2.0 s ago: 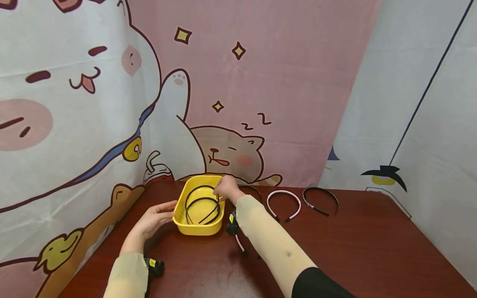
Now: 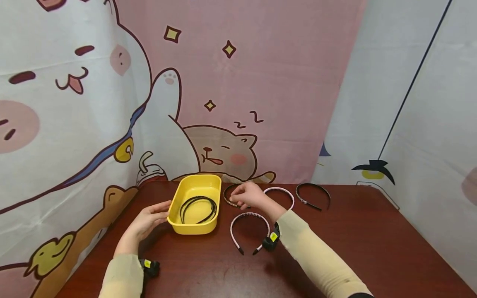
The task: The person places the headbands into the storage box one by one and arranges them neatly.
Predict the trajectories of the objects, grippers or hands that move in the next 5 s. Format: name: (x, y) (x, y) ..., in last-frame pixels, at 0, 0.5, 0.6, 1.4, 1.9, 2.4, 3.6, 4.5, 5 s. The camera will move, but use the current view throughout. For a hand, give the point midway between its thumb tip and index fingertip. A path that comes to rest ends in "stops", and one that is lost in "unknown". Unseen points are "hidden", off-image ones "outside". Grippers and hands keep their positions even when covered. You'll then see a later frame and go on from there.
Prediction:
right hand: (236, 199) (260, 215) (262, 217) (270, 219) (269, 223) (269, 223) (271, 224) stops

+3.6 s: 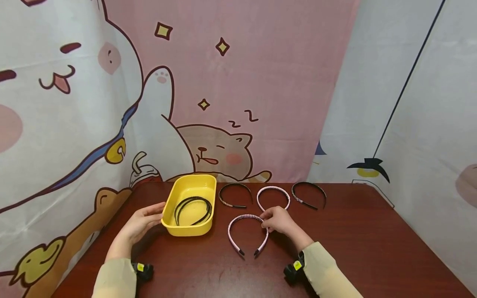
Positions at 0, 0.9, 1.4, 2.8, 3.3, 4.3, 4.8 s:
pink headband: (248, 233) (251, 234) (252, 235) (252, 219) (248, 202) (230, 196) (224, 189)
right hand: (267, 224) (269, 223) (269, 222) (271, 206) (267, 191) (249, 186) (243, 180)

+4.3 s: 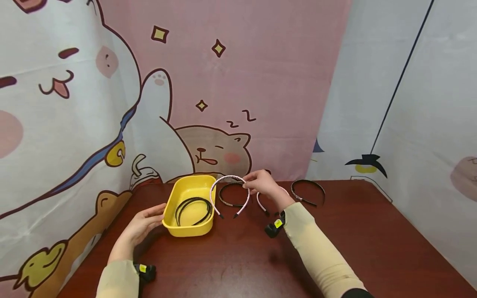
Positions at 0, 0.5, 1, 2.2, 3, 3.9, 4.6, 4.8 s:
pink headband: (230, 195) (223, 189) (217, 186) (203, 187) (196, 191) (191, 193) (190, 199) (190, 200)
right hand: (248, 184) (242, 180) (236, 176) (221, 176) (214, 180) (211, 183) (208, 189) (208, 190)

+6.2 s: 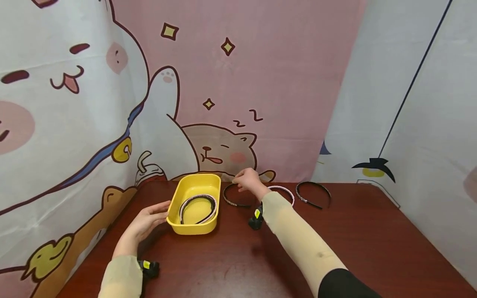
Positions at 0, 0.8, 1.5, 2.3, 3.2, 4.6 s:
right hand: (238, 181) (280, 173) (311, 174) (331, 184) (330, 187) (330, 192)

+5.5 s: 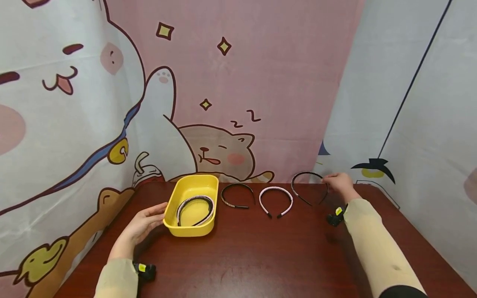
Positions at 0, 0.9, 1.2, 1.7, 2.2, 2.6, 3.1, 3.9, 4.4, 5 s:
black headband with silver detail: (309, 189) (298, 191) (294, 192) (287, 191) (280, 193) (274, 193) (267, 191) (261, 190) (255, 191) (247, 190)
right hand: (329, 181) (316, 183) (312, 183) (306, 182) (298, 184) (292, 183) (285, 182) (278, 181) (273, 182) (266, 182)

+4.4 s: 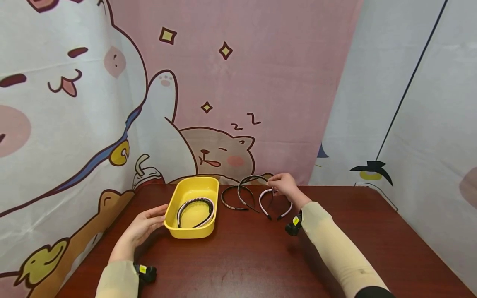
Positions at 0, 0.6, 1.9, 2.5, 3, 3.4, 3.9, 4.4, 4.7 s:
black headband with silver detail: (255, 193) (248, 192) (227, 193) (213, 195) (202, 199) (196, 202) (192, 204) (195, 211) (195, 210)
right hand: (273, 183) (266, 183) (246, 186) (232, 188) (223, 190) (216, 193) stops

